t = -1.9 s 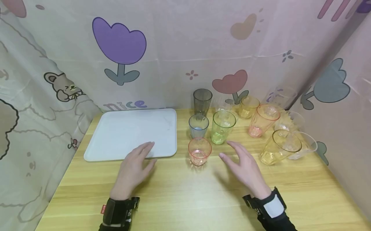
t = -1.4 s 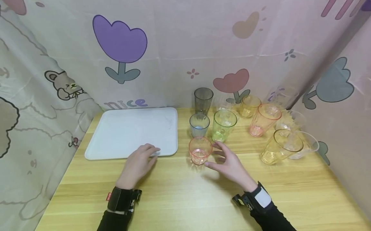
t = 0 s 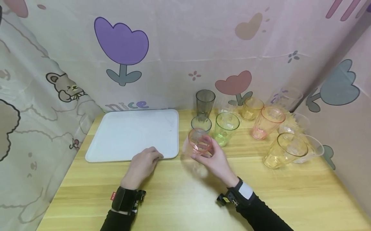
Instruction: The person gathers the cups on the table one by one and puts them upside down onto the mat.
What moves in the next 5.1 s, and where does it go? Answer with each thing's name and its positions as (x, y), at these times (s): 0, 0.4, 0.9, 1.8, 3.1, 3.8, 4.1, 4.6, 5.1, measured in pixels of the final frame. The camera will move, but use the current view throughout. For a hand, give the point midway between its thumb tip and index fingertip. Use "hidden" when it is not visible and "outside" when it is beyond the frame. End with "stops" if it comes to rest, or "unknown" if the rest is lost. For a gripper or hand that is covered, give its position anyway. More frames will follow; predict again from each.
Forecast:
short pink translucent cup: (197, 143) (188, 139) (175, 138) (167, 132) (127, 119) (116, 117) stops
left hand: (162, 161) (166, 155) (174, 144) (166, 139) (123, 121) (111, 113) (110, 112) stops
right hand: (200, 147) (192, 142) (182, 142) (182, 134) (179, 152) stops

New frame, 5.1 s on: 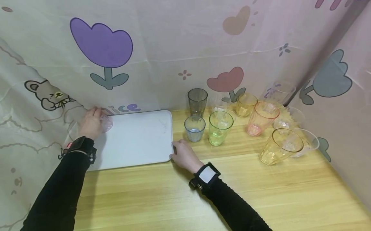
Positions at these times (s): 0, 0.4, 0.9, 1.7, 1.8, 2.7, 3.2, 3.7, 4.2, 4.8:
tall green translucent cup: (219, 128) (219, 128) (219, 128) (219, 128) (219, 128) (219, 128) (219, 128) (220, 128) (224, 124) (217, 119)
left hand: (99, 114) (99, 114) (105, 114) (161, 133) (167, 136) (175, 150) stops
right hand: (173, 154) (173, 151) (171, 148) (194, 129) (205, 125) (227, 123) (225, 126) (226, 125) (231, 120) (234, 119)

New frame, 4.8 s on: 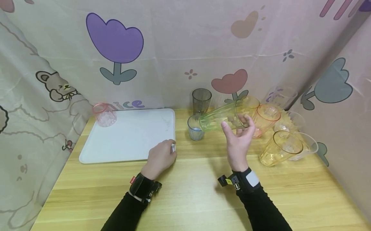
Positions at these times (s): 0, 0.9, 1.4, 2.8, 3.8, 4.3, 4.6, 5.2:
tall green translucent cup: (222, 118) (196, 132) (193, 132) (121, 113) (98, 125) (96, 124) stops
left hand: (177, 149) (186, 139) (183, 138) (113, 109) (88, 116) (86, 116) (84, 116) (82, 114)
right hand: (238, 119) (210, 130) (208, 129) (176, 150) (174, 147) stops

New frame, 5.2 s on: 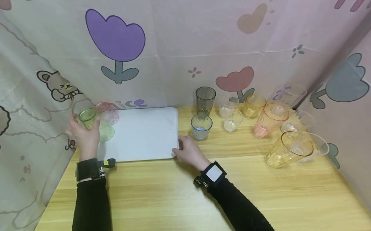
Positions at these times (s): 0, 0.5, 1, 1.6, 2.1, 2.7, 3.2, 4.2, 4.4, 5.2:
blue translucent cup: (201, 127) (201, 127) (201, 127) (201, 127) (201, 127) (202, 125) (203, 122) (183, 127) (182, 126) (150, 116)
left hand: (83, 114) (98, 105) (162, 119) (184, 146) (183, 148) (182, 149) (184, 140) (182, 130) (181, 130) (147, 115)
right hand: (176, 148) (185, 124) (209, 113) (210, 121) (207, 126) (207, 126) (209, 120) (190, 126) (189, 127) (181, 138)

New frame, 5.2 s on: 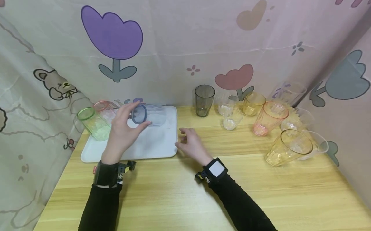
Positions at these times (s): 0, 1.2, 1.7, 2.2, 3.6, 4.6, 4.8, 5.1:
blue translucent cup: (148, 115) (97, 144) (94, 146) (93, 146) (89, 146) stops
left hand: (146, 113) (94, 135) (88, 138) (88, 139) (174, 130) (179, 139) stops
right hand: (180, 137) (178, 147) (178, 146) (178, 146) (224, 111) (238, 117) stops

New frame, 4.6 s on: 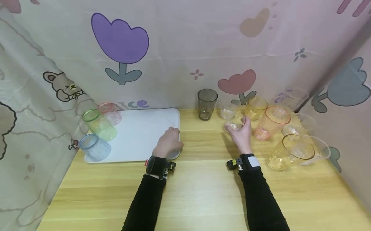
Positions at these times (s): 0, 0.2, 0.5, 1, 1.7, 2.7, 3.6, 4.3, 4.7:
small clear glass: (235, 122) (234, 121) (233, 122) (216, 117) (189, 123) (136, 106) (127, 110) (128, 113) (129, 113)
left hand: (182, 141) (182, 141) (182, 140) (186, 121) (192, 125) (135, 104) (127, 106) stops
right hand: (240, 120) (239, 122) (239, 120) (222, 116) (199, 123) (178, 147) stops

